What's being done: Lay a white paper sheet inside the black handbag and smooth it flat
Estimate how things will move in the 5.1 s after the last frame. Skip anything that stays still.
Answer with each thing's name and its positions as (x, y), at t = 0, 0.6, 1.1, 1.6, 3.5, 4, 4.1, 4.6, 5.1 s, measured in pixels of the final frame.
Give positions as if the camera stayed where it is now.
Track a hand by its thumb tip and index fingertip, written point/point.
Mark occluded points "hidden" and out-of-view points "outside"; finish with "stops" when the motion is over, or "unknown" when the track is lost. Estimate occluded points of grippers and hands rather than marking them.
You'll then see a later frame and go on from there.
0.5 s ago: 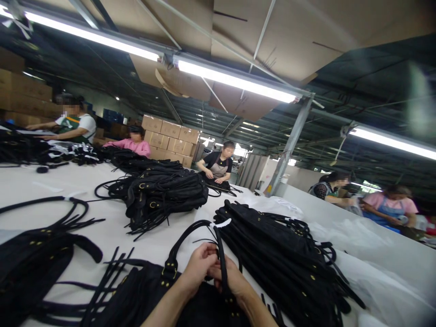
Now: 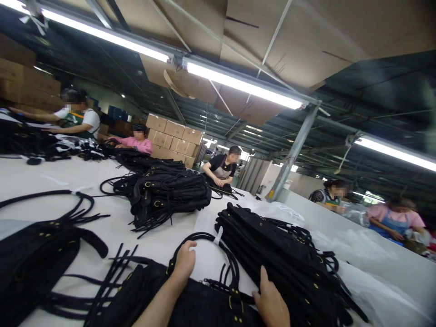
black handbag: (191, 304) (194, 306) outside hidden hidden hidden hidden hidden hidden
white paper sheet: hidden (203, 260) outside outside outside outside outside outside outside
left hand: (197, 245)/(197, 244) (187, 233)/(189, 237) (203, 241)/(203, 248) unknown
right hand: (258, 282)/(259, 263) (204, 238)/(208, 244) outside outside unknown

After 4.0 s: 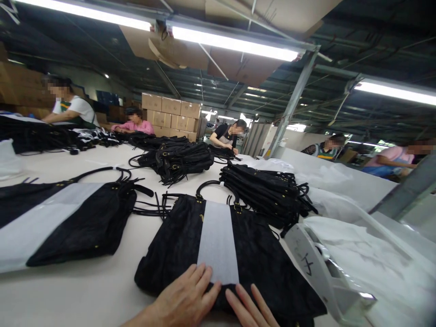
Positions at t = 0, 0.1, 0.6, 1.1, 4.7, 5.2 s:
white paper sheet: (218, 243) (217, 243) (218, 246) (218, 244) hidden (218, 230)
left hand: (210, 302)/(220, 284) (209, 300)/(220, 283) (192, 310)/(212, 300) (202, 299)/(213, 290) unknown
right hand: (234, 317)/(222, 306) (236, 311)/(225, 306) (243, 315)/(232, 319) (239, 315)/(221, 304) (354, 255)/(356, 274) (373, 290)/(382, 299)

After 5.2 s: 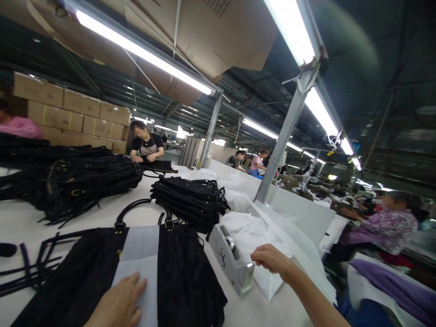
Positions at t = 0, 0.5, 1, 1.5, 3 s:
piece of clear tape: (251, 263) (198, 260) (149, 256) (148, 261) hidden
left hand: (132, 306)/(144, 280) (142, 303)/(149, 275) (150, 305)/(151, 278) (147, 305)/(150, 284) (140, 303)/(148, 278)

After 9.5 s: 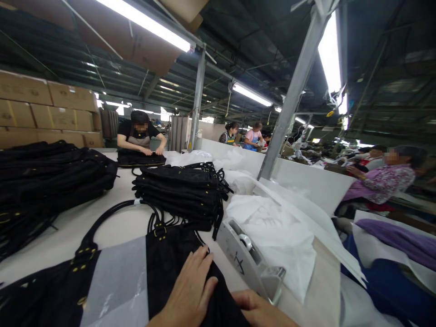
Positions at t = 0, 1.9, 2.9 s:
black handbag: (129, 289) (127, 303) (117, 321)
left hand: (212, 281)/(214, 257) outside/(237, 293) outside/(245, 307)

